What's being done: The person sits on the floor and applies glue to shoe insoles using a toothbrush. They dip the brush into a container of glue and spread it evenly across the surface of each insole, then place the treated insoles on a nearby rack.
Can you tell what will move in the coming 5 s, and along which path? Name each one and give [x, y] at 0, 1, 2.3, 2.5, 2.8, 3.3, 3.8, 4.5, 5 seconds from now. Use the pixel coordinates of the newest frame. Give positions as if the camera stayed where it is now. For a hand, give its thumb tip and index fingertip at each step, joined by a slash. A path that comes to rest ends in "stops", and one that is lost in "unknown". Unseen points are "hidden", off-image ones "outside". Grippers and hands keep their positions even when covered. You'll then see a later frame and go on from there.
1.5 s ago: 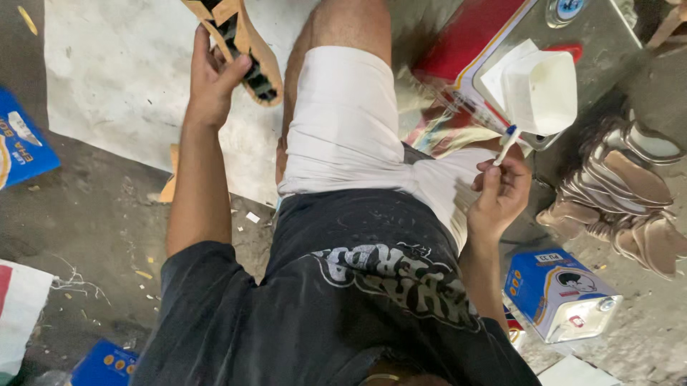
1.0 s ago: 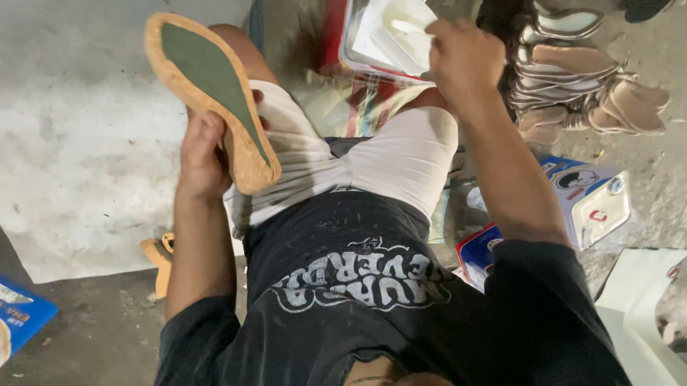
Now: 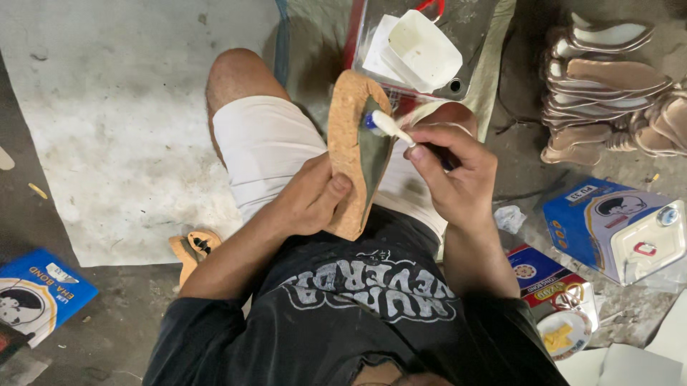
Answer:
white and blue toothbrush: [404, 136] [406, 163] [393, 210] [485, 177] [495, 92] [475, 92] [436, 41] [399, 157] [399, 166]
cork wedge sole with green underside: [359, 152] [357, 163] [341, 143] [353, 146] [359, 166] [359, 117] [300, 102] [352, 116] [346, 145]
left hand: [345, 176]/[361, 162] [338, 164]/[372, 161] [311, 135]/[353, 108] [322, 131]/[370, 131] [348, 140]/[387, 158] [333, 176]/[305, 117] [310, 148]/[274, 117] [348, 179]/[320, 148] [348, 191]/[325, 149]
right hand: [416, 152]/[416, 138] [425, 154]/[419, 147] [407, 207]/[410, 196] [438, 181]/[442, 140] [436, 123]/[420, 107] [451, 93]/[440, 99] [444, 48]/[439, 40] [410, 164]/[408, 152] [410, 167]/[408, 157]

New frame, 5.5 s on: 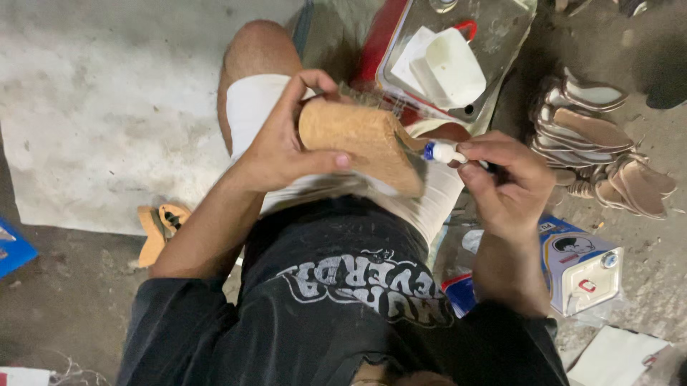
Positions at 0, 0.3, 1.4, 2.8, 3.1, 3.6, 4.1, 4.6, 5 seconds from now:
white and blue toothbrush: [459, 158] [423, 132] [404, 145] [438, 149] [394, 154] [374, 190] [375, 190] [490, 165] [534, 135]
cork wedge sole with green underside: [363, 142] [342, 117] [349, 115] [344, 125] [354, 121] [349, 126] [358, 132] [362, 177] [409, 98]
left hand: [342, 159]/[332, 90] [299, 63]/[336, 42] [296, 64]/[347, 66] [322, 114]/[349, 96] [332, 118]/[353, 86] [326, 109]/[356, 94] [334, 113]/[364, 108] [355, 141]/[399, 168] [335, 130]/[325, 64]
right hand: [466, 166]/[468, 152] [435, 145]/[440, 129] [419, 152]/[417, 139] [445, 161]/[445, 146] [401, 168]/[400, 156] [388, 187]/[384, 180] [394, 185]/[388, 179] [433, 189]/[447, 126] [468, 141]/[473, 108]

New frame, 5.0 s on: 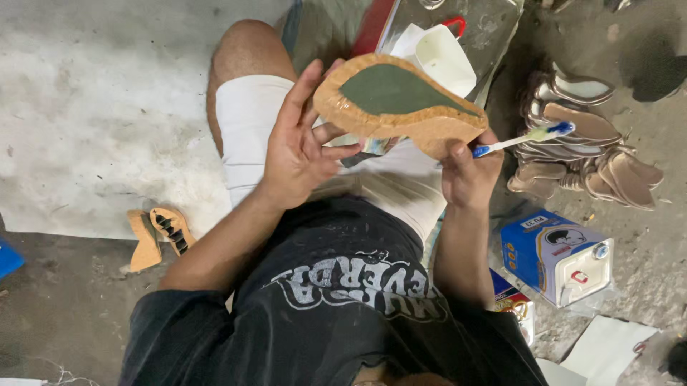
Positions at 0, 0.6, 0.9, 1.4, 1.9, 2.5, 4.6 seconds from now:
white and blue toothbrush: [522, 139] [426, 165] [411, 166] [436, 158] [418, 123] [392, 168] hidden
cork wedge sole with green underside: [399, 105] [375, 141] [373, 149] [380, 162] [357, 150] [341, 137] hidden
left hand: [327, 137]/[316, 72] [370, 199]/[360, 140] [371, 205]/[362, 142] [360, 176]/[372, 105] [323, 124]/[363, 70] [274, 56]/[340, 18] [293, 37]/[287, 20]
right hand: [459, 146]/[462, 113] [436, 173]/[441, 160] [417, 170]/[421, 160] [449, 155]/[453, 144] [428, 132]/[435, 119] [416, 164]/[415, 151] unknown

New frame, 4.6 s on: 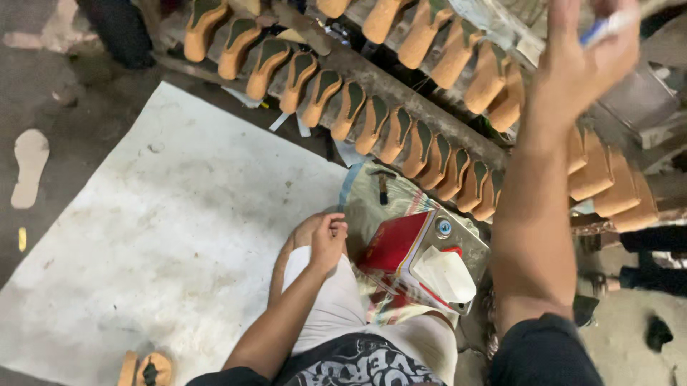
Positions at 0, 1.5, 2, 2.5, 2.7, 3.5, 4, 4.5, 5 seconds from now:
white and blue toothbrush: [608, 26] [424, 294] [475, 345] [490, 278] [482, 272] [475, 318] [484, 330] [490, 325] [504, 300]
cork wedge sole with green underside: [128, 369] [236, 231] [412, 272] [421, 287] [421, 278] [464, 286] [471, 285] [479, 297] [481, 292]
left hand: [346, 222]/[345, 212] [253, 252]/[236, 234] [410, 242]/[376, 209] [432, 309]/[403, 252] [432, 310]/[406, 254] [466, 331]/[466, 302] [474, 333]/[475, 289] [482, 343]/[480, 281] [475, 310]/[459, 253]
right hand: [541, 39]/[575, 18] [411, 297]/[421, 273] [445, 338]/[442, 312] [499, 288]/[493, 277] [492, 282]/[487, 277] [483, 328]/[482, 317] [490, 334]/[493, 325] [497, 327]/[501, 318] [508, 304]/[514, 294]

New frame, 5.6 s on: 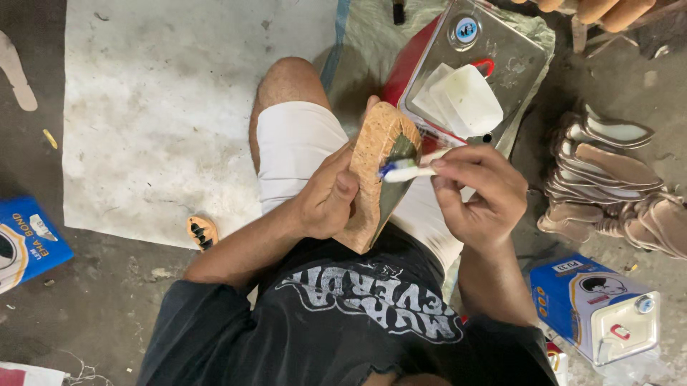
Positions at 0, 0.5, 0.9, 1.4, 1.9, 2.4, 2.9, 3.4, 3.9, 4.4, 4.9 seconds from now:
white and blue toothbrush: [423, 172] [421, 183] [403, 186] [475, 105] [476, 160] [430, 163] [418, 192] [417, 184] [403, 228] [499, 169] [540, 147]
cork wedge sole with green underside: [378, 175] [379, 174] [359, 155] [346, 166] [364, 164] [379, 194] [374, 178] [374, 173] [363, 161] [375, 194] [407, 138]
left hand: [349, 181]/[395, 121] [349, 161]/[395, 136] [318, 107]/[375, 115] [329, 123]/[373, 137] [349, 131]/[384, 151] [378, 167]/[405, 157] [364, 150]/[393, 137] [363, 151]/[394, 139] [342, 125]/[376, 139] [369, 151]/[413, 200] [374, 185]/[359, 138]
right hand: [441, 164]/[444, 155] [440, 173]/[440, 162] [431, 182]/[427, 170] [488, 116]/[488, 112] [487, 171]/[485, 159] [440, 169]/[440, 159] [429, 192]/[427, 184] [430, 187]/[429, 178] [419, 228]/[417, 220] [455, 203]/[430, 147] [498, 166]/[498, 138]

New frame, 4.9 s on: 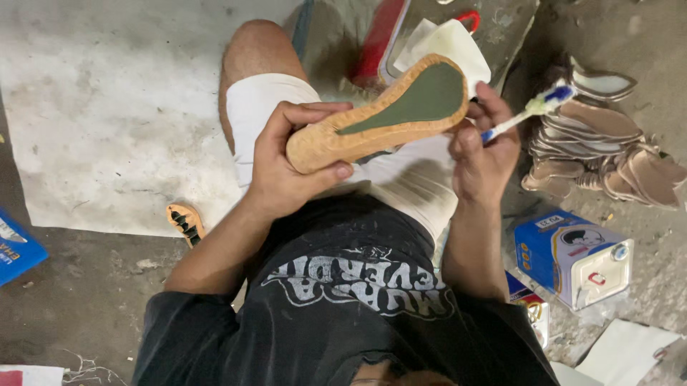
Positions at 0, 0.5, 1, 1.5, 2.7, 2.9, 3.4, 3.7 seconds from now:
white and blue toothbrush: [524, 115] [419, 153] [422, 165] [434, 161] [397, 126] [388, 120] [367, 176] [368, 190]
cork wedge sole with green underside: [381, 116] [376, 113] [370, 152] [367, 164] [333, 127] [331, 119] [326, 116] [324, 124]
left hand: [349, 172]/[327, 121] [362, 176]/[345, 136] [365, 194]/[353, 147] [355, 196]/[340, 131] [271, 79]/[339, 74] [267, 77]/[338, 74] [252, 56]/[322, 59] [256, 54]/[327, 61]
right hand: [481, 139]/[479, 107] [432, 160]/[433, 150] [444, 161]/[442, 151] [456, 149]/[453, 143] [414, 127]/[412, 117] [408, 127]/[405, 117] [387, 176]/[376, 168] [392, 173]/[376, 160]

